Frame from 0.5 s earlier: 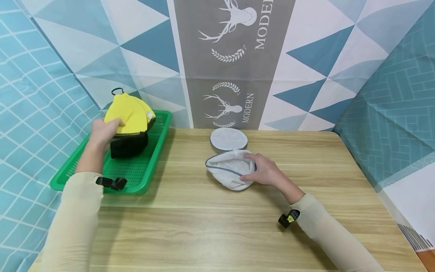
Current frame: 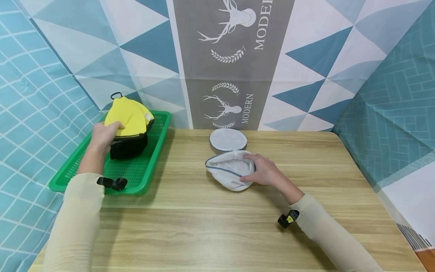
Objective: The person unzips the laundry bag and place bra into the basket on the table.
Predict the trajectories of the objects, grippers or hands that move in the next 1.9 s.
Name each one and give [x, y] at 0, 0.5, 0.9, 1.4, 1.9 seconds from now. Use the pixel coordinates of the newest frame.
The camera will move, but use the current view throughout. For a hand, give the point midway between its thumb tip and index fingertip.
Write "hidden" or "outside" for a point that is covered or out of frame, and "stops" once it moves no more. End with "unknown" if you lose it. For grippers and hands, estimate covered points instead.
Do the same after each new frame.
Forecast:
yellow and black bra: [130, 126] [130, 128] [131, 131] [132, 134] [132, 135]
left hand: [110, 125] [113, 129] [112, 134] [114, 140] [114, 139]

